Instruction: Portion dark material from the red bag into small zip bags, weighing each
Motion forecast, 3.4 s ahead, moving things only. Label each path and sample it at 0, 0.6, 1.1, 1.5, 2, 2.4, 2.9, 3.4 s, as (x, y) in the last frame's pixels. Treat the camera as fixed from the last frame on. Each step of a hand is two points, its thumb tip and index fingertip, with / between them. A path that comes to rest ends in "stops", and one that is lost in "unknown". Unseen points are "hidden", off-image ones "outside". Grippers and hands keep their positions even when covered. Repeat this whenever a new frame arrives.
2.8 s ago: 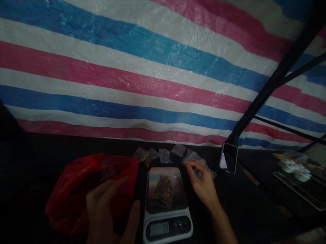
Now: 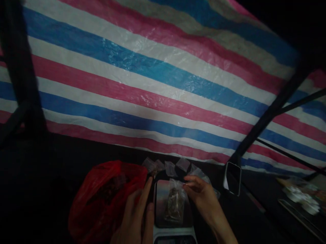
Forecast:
small clear zip bag of dark material: (175, 203) (175, 202) (175, 202) (173, 206) (154, 204) (155, 203) (152, 204) (157, 206)
left hand: (145, 202)/(147, 181) (144, 197)/(143, 183) (143, 197)/(142, 185) (155, 199)/(154, 187) (151, 190)/(153, 192) (150, 192)/(153, 191) (149, 193)/(153, 193) (154, 194)/(155, 197)
right hand: (180, 183)/(181, 180) (192, 179)/(187, 179) (187, 184)/(183, 182) (180, 186)/(177, 190) (160, 187)/(159, 187) (160, 188)/(160, 183) (157, 191)/(158, 182) (157, 192)/(159, 187)

